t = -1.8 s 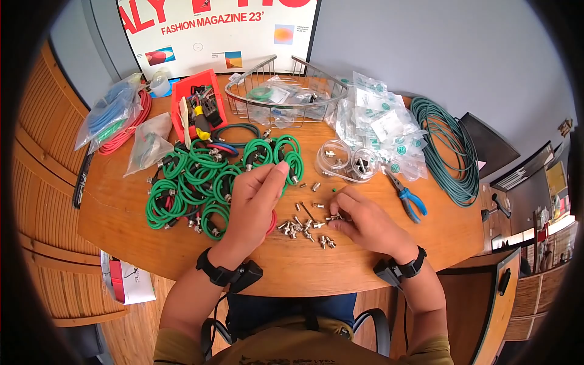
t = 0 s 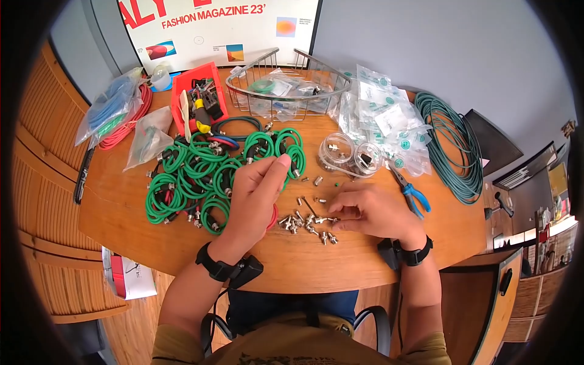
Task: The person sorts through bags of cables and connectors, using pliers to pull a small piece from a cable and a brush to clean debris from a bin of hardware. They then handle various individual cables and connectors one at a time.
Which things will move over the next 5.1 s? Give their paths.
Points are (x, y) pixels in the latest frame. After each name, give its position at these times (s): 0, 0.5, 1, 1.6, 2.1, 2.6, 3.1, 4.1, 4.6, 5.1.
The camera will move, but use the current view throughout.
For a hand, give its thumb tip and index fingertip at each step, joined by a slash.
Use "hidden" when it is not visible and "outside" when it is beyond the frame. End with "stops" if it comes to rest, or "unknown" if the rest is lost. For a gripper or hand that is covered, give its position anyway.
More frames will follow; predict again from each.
right hand: (338, 223)/(339, 214) (351, 159)/(352, 148) (325, 221)/(322, 214) (344, 176)/(342, 168) (326, 206)/(325, 197) (339, 208)/(341, 197) (337, 229)/(338, 219) (334, 199)/(341, 190) (316, 226)/(321, 213) (349, 157)/(357, 150)

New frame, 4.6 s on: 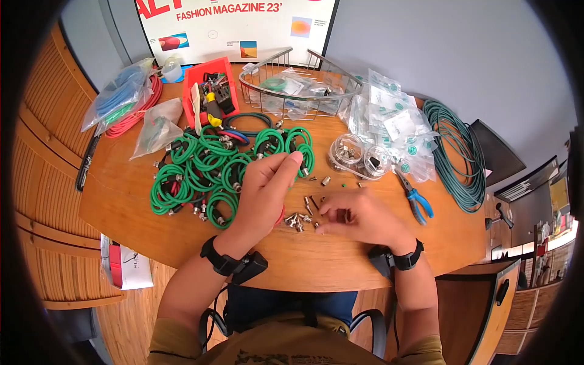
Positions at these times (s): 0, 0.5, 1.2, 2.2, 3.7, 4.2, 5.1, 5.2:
right hand: (322, 224)/(328, 212) (359, 159)/(367, 152) (314, 223)/(312, 212) (335, 194)/(338, 184) (337, 205)/(335, 198) (383, 167)/(384, 163) (362, 198)/(362, 196) (363, 197)/(364, 194)

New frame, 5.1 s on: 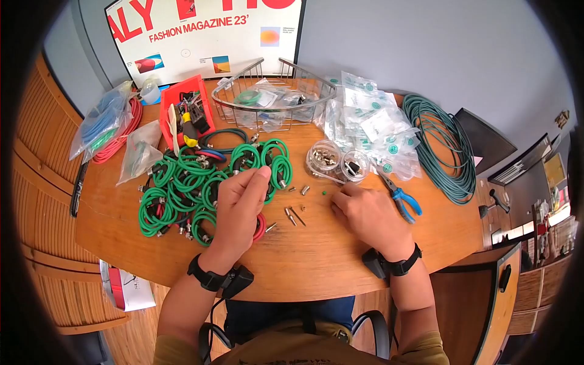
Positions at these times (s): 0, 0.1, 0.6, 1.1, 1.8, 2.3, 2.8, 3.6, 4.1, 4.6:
long thin dark nail: (297, 216) (297, 216) (297, 216) (297, 216) (297, 216) (297, 216) (297, 216) (297, 216) (330, 193) (362, 168)
short silver sleeve: (305, 190) (305, 190) (305, 190) (305, 190) (337, 177) hidden hidden hidden hidden hidden
right hand: (342, 205)/(343, 203) (344, 204)/(344, 200) (351, 182)/(348, 171) (339, 194)/(335, 185) (338, 185)/(340, 174) (313, 199)/(305, 187) (330, 194)/(327, 186) (357, 168)/(358, 161) (303, 219)/(294, 206) (367, 166)/(372, 165)

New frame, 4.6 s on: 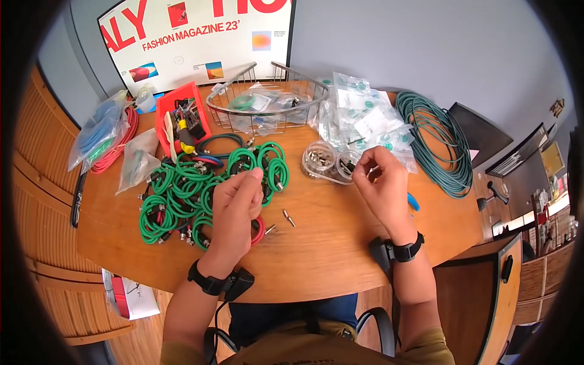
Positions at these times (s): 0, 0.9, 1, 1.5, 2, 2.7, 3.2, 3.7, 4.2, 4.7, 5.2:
clear two-cup plastic container: (330, 162) (330, 162) (330, 162) (330, 162) (330, 162) (330, 162) (330, 162) (334, 164) (335, 183) (339, 191) (334, 190)
slim silver plug: (288, 217) (288, 217) (288, 217) (288, 217) (342, 170) hidden hidden hidden hidden hidden hidden
pointed silver plug: (270, 229) (270, 229) (270, 229) (270, 229) (270, 229) (270, 229) (325, 180) hidden hidden hidden hidden
left hand: (256, 173)/(250, 199) (253, 171)/(247, 200) (253, 172)/(246, 200) (253, 169)/(247, 199) (253, 169)/(247, 201) (254, 169)/(248, 199) (253, 168)/(246, 198) (229, 156)/(227, 186) (264, 172)/(258, 199) (311, 222)/(308, 183) (318, 242)/(325, 202)
right hand: (362, 165)/(366, 164) (376, 178)/(377, 175) (378, 175)/(381, 171) (303, 210)/(303, 200) (339, 182)/(343, 173) (301, 213)/(295, 202) (329, 196)/(330, 191) (352, 179)/(360, 155) (343, 203)/(356, 172) (397, 186)/(406, 169) (398, 177)/(410, 160)

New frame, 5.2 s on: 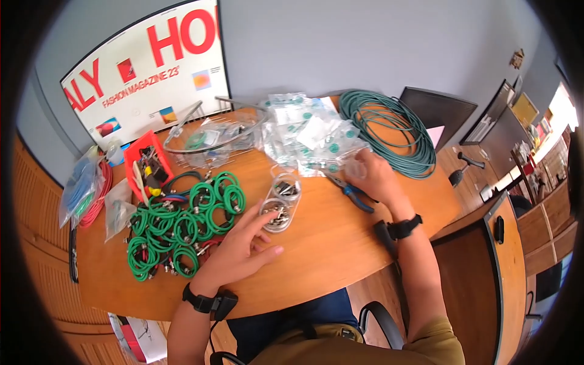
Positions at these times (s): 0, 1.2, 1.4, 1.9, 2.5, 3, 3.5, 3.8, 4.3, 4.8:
clear two-cup plastic container: (280, 203) (273, 217) (272, 217) (273, 218) (271, 219) (273, 219) stops
round clear plastic lid: (356, 170) (318, 195) (315, 196) (295, 199) (285, 209) (285, 211) (287, 210) (293, 210) (290, 212) (288, 213)
left hand: (278, 252)/(276, 214) (268, 243)/(252, 201) (268, 243)/(251, 202) (272, 243)/(255, 207) (270, 240)/(259, 209) stops
right hand: (349, 175)/(358, 156) (326, 218)/(308, 176) (322, 220)/(306, 179) (300, 214)/(313, 203) (301, 221)/(293, 212) (289, 230)/(289, 193) (291, 231)/(288, 195) (293, 235)/(305, 197) (289, 237)/(295, 194) (291, 231)/(290, 195)

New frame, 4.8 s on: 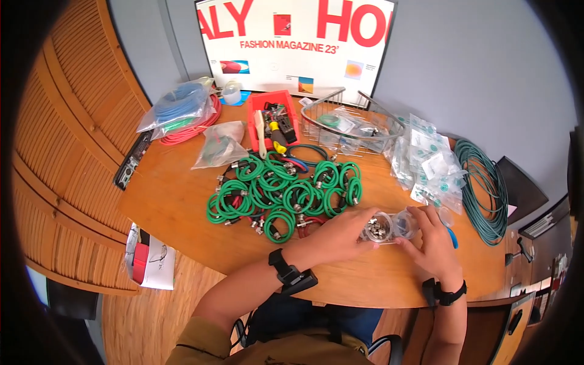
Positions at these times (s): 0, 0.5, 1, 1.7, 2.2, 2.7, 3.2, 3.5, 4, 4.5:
clear two-cup plastic container: (391, 226) (390, 227) (394, 230) (390, 227) (399, 220) (401, 218) (403, 214) (399, 213) stops
round clear plastic lid: (404, 224) (403, 225) (408, 228) (405, 224) (414, 216) (415, 214) (417, 213) (414, 214) (412, 206) (411, 210)
left hand: (376, 244)/(381, 214) (376, 247)/(378, 212) (375, 247)/(379, 216) (375, 245)/(378, 213) (347, 266)/(352, 242) (328, 245)/(338, 237) (328, 240)/(337, 232) (330, 242)/(335, 231) (344, 247)/(340, 231) (365, 241)/(365, 215)
right hand: (400, 240)/(412, 210) (404, 244)/(408, 210) (393, 243)/(420, 225) (397, 240)/(414, 218) (406, 229)/(429, 209) (408, 228)/(426, 207) (408, 226)/(429, 207) (407, 223)/(426, 207) (403, 217)/(424, 201) (401, 221)/(422, 202)

